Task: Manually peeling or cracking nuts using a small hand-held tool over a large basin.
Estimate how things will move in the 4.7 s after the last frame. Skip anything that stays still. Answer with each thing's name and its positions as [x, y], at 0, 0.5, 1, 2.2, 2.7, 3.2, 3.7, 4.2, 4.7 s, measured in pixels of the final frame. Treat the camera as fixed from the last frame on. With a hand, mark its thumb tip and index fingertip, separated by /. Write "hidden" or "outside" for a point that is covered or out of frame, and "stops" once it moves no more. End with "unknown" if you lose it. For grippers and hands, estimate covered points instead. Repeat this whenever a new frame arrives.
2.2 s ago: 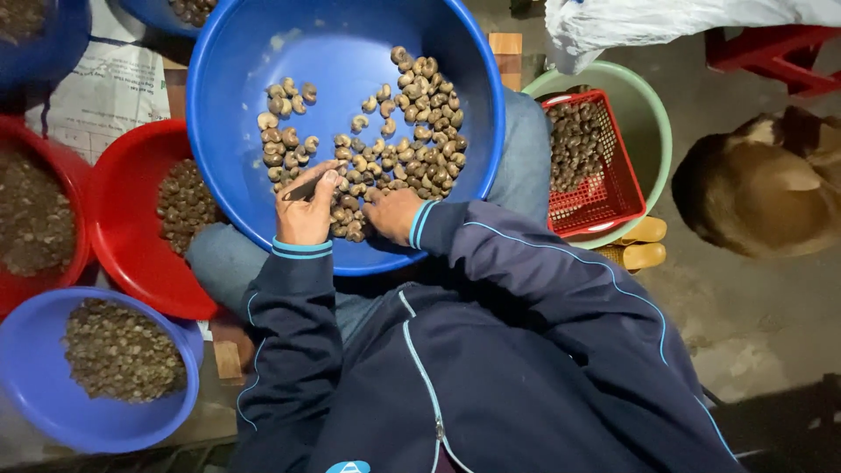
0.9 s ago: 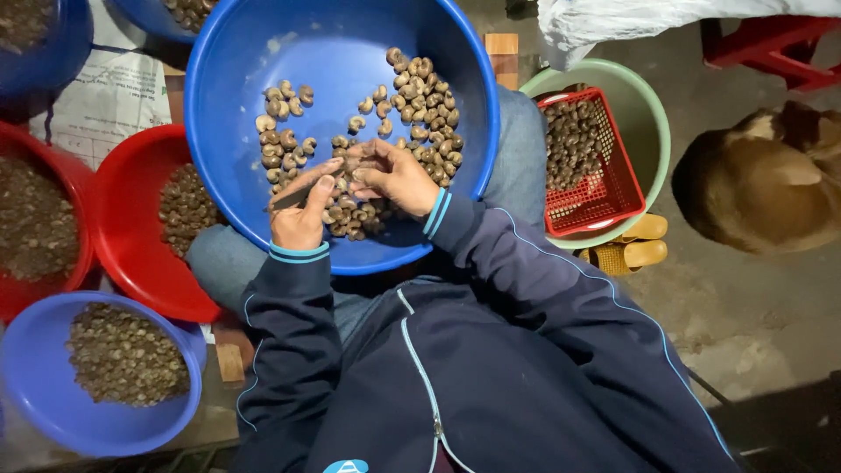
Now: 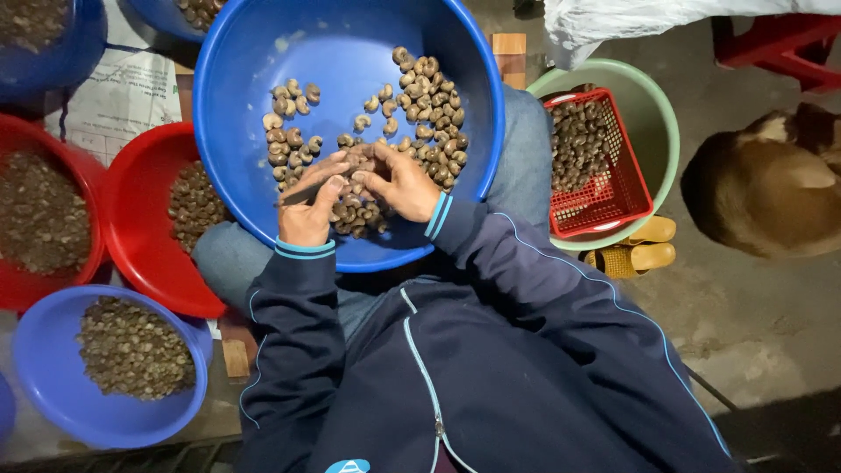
left hand: [338, 175]/[345, 166] [329, 176]/[331, 171] [327, 175]/[329, 172] [322, 174]/[327, 167] [331, 179]/[332, 174] [332, 175]/[339, 168] [334, 177]/[341, 171] [320, 172]/[326, 161] [325, 174]/[330, 166]
right hand: [362, 174]/[359, 156] [356, 176]/[352, 127] [418, 413]/[232, 297] [372, 168]/[373, 117] [360, 187]/[351, 149] [365, 183]/[361, 155] [359, 185]/[358, 163] [417, 140]/[413, 113] [584, 140]/[602, 122]

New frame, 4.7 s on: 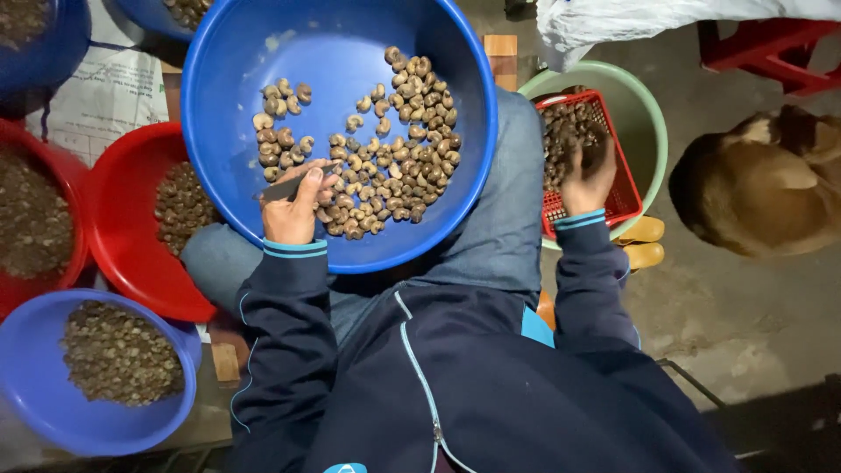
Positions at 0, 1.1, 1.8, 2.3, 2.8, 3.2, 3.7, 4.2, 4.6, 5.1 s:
small metal knife: [288, 188] [295, 183] [276, 181] [287, 186] [289, 187] [287, 184] [271, 180] stops
cashew nut: hidden hidden [328, 148] [329, 155] [328, 162] [331, 158] [542, 82] hidden hidden hidden
left hand: [316, 172]/[322, 164] [322, 169]/[325, 162] [301, 165]/[305, 151] [315, 172]/[312, 161] [318, 173]/[312, 160] [315, 170]/[315, 160] [292, 164]/[294, 152] [290, 161]/[294, 149] [289, 161]/[291, 149] [284, 162]/[287, 149]
right hand: [574, 141]/[592, 124] [391, 208]/[388, 205] [338, 155]/[326, 132] [337, 167]/[319, 140] [321, 175]/[315, 150] [333, 169]/[321, 145] [536, 94]/[543, 78] [408, 133]/[396, 104] [357, 169]/[339, 153] [352, 169]/[333, 150]

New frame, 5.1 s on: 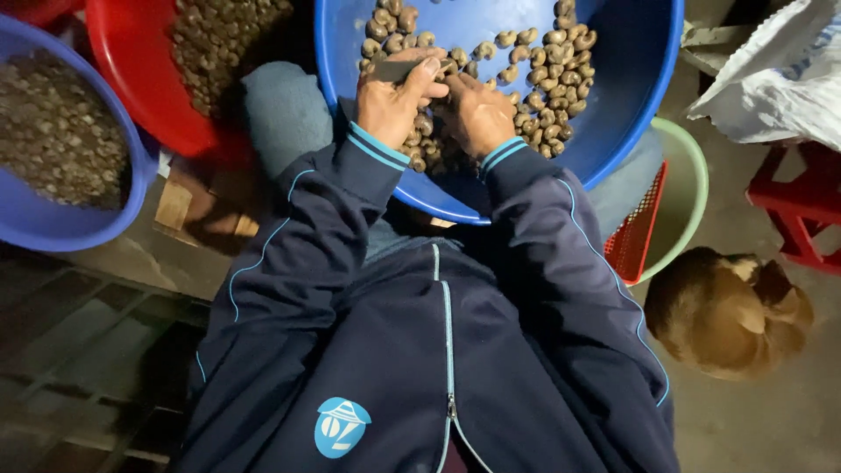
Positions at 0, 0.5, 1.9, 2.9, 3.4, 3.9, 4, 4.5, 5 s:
small metal knife: [397, 70] [413, 83] [413, 90] [410, 84] [406, 75] [397, 77] [396, 76] [415, 85] [421, 90]
left hand: [433, 67]/[438, 54] [451, 83]/[458, 73] [452, 87]/[460, 73] [446, 84]/[454, 84] [443, 72]/[449, 57] [438, 70]/[443, 54] [436, 70]/[439, 52] [453, 81]/[461, 67] [464, 93]/[472, 81]
right hand: [453, 112]/[450, 80] [466, 87]/[473, 67] [473, 94]/[481, 73] [685, 199]/[686, 199] [497, 126]/[504, 102] [422, 124]/[422, 101] [429, 135]/[428, 104] [468, 92]/[469, 61] [469, 100]/[474, 62]

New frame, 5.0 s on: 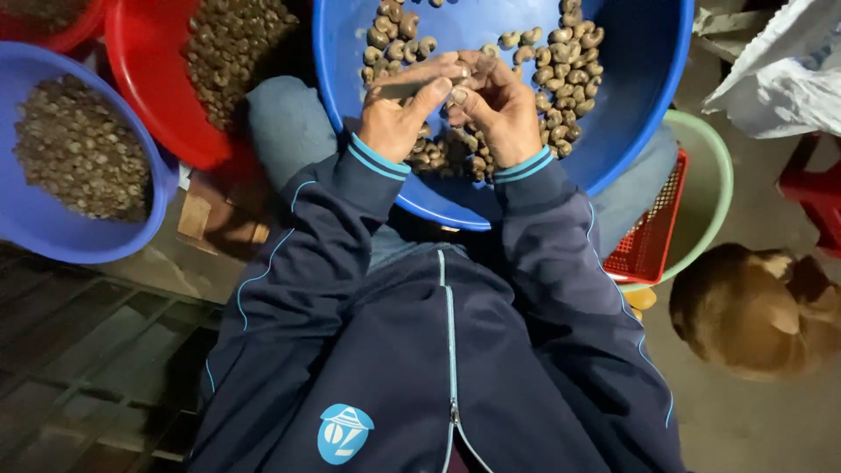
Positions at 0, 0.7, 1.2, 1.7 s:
right hand: [456, 96]/[460, 57] [451, 98]/[463, 59] [467, 92]/[456, 77] [479, 89]/[468, 57]

